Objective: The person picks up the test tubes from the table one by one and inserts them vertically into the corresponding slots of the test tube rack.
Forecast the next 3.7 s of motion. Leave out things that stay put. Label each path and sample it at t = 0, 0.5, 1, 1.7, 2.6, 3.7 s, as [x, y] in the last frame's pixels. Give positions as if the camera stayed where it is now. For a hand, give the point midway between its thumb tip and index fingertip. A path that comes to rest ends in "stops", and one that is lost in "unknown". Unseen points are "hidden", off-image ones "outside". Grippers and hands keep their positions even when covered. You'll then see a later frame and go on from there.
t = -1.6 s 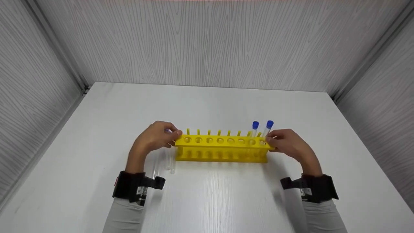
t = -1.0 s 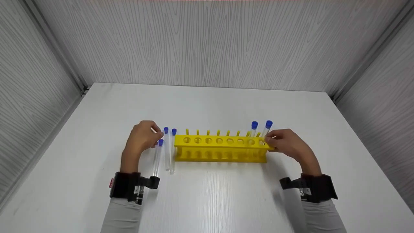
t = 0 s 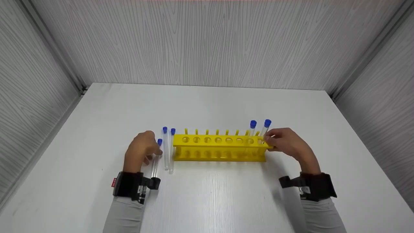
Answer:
clear test tube with blue cap: [156, 161] [154, 161] [152, 161] [152, 159] [154, 154] [165, 139]
left hand: [156, 146] [155, 147] [153, 147] [153, 146] [157, 140] [168, 124]

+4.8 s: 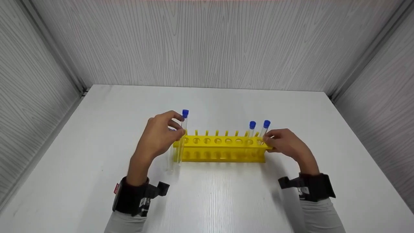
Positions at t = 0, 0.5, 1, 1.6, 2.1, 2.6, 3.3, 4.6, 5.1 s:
clear test tube with blue cap: [182, 137] [188, 131] [194, 125] [196, 122] [201, 125] [205, 130] [206, 135] stops
left hand: [182, 122] [185, 116] [190, 111] [191, 113] [196, 117] [201, 121] [204, 127] [205, 133] [205, 132]

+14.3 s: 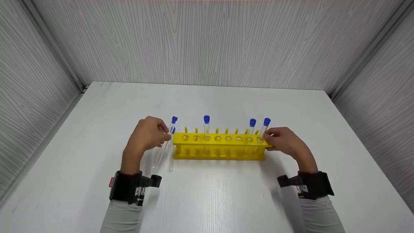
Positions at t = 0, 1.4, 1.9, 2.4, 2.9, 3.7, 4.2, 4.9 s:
clear test tube with blue cap: [164, 144] [179, 139] [185, 137] [188, 132] [187, 120] [192, 124] [194, 130] [195, 132]
left hand: [167, 132] [179, 130] [185, 129] [186, 125] [182, 115] [188, 118] [190, 124] [191, 126]

